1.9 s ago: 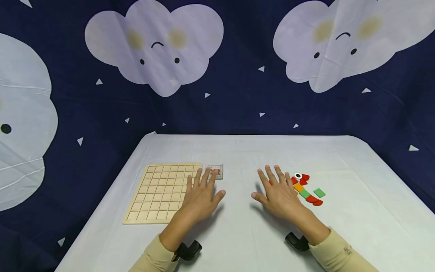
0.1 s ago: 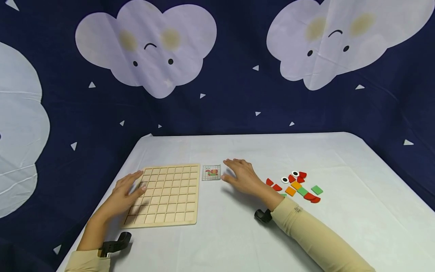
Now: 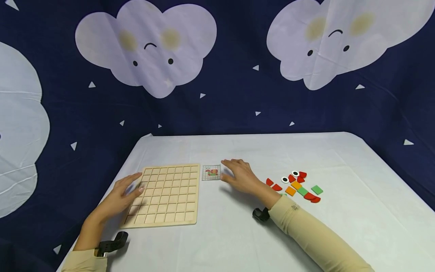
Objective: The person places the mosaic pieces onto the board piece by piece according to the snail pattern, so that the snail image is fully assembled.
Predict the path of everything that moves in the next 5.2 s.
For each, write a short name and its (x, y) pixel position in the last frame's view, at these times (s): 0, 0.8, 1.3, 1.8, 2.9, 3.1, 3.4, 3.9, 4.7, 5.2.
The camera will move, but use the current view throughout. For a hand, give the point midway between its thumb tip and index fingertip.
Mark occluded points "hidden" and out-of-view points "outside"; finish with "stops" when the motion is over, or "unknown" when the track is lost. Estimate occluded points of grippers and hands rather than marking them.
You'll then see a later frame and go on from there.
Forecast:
wooden grid board: (165, 194) (165, 194) (165, 194) (165, 195) (201, 198) (210, 198) (224, 197) (233, 196) (238, 196) (238, 196)
snail pattern card: (211, 172) (211, 172) (212, 172) (212, 173) (246, 175) (255, 174) (265, 174) (272, 174) (276, 174) (276, 174)
red quarter-circle piece: (269, 182) (269, 182) (269, 182) (269, 182) (271, 183) (271, 184) (278, 184) stops
left hand: (142, 182) (133, 191) (135, 194) (136, 195) (170, 198) (179, 198) (193, 197) (203, 196) (207, 195) (207, 195)
right hand: (222, 169) (214, 171) (215, 174) (217, 175) (252, 176) (261, 175) (271, 175) (279, 175) (283, 175) (284, 174)

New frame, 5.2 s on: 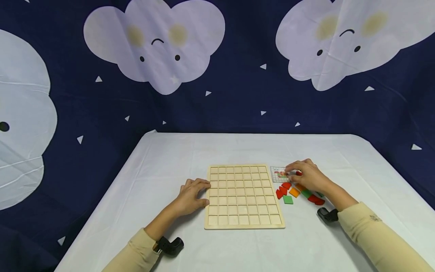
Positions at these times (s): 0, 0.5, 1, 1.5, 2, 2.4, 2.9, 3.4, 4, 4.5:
red quarter-circle piece: (286, 185) (286, 185) (287, 186) (294, 191) (293, 191) (292, 188) (292, 189) (292, 189) (272, 179) (257, 180)
right hand: (289, 175) (286, 183) (288, 187) (294, 194) (294, 190) (292, 190) (292, 191) (292, 190) (272, 181) (257, 182)

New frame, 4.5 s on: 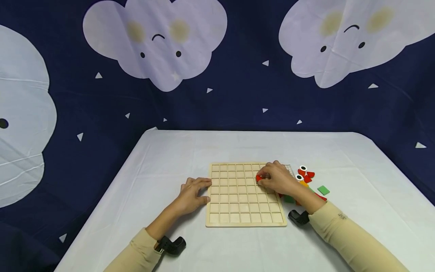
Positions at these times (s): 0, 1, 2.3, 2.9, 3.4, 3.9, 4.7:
red quarter-circle piece: (311, 175) (311, 175) (311, 175) (311, 174) (310, 174) (302, 172) (265, 185)
right hand: (259, 180) (257, 182) (310, 171) (310, 175) (310, 176) (301, 174) (264, 187)

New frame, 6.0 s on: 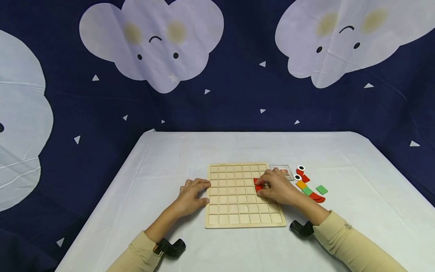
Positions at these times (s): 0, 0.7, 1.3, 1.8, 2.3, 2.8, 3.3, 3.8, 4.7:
orange square piece: (299, 201) (299, 201) (299, 201) (299, 200) (299, 200) (279, 188) (254, 180) (249, 181) (248, 182)
right hand: (258, 190) (284, 178) (298, 198) (298, 202) (299, 202) (279, 191) (253, 182) (248, 182) (248, 183)

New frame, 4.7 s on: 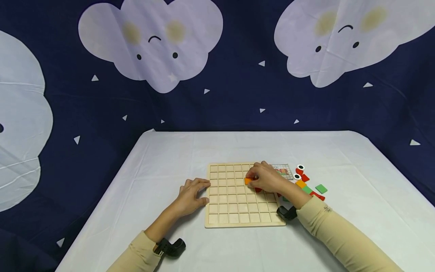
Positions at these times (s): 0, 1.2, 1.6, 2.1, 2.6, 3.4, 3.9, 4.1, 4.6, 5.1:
orange square piece: (301, 184) hidden (299, 183) (301, 183) (299, 185) (296, 186) (273, 182) (259, 182) (250, 186) (250, 187)
right hand: (247, 183) (289, 177) (299, 183) (302, 184) (300, 187) (298, 187) (276, 184) (261, 185) (251, 188) (250, 189)

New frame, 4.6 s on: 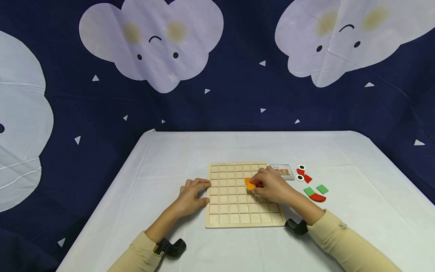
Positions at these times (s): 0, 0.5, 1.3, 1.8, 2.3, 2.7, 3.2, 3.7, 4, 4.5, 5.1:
red quarter-circle piece: (284, 188) (284, 188) (284, 188) (284, 188) (284, 188) (284, 188) (285, 188) (286, 188) (289, 190) (279, 182) (243, 177)
right hand: (252, 188) (251, 190) (252, 190) (279, 188) (304, 194) (294, 188) (288, 188) (287, 189) (292, 191) (283, 183) (246, 178)

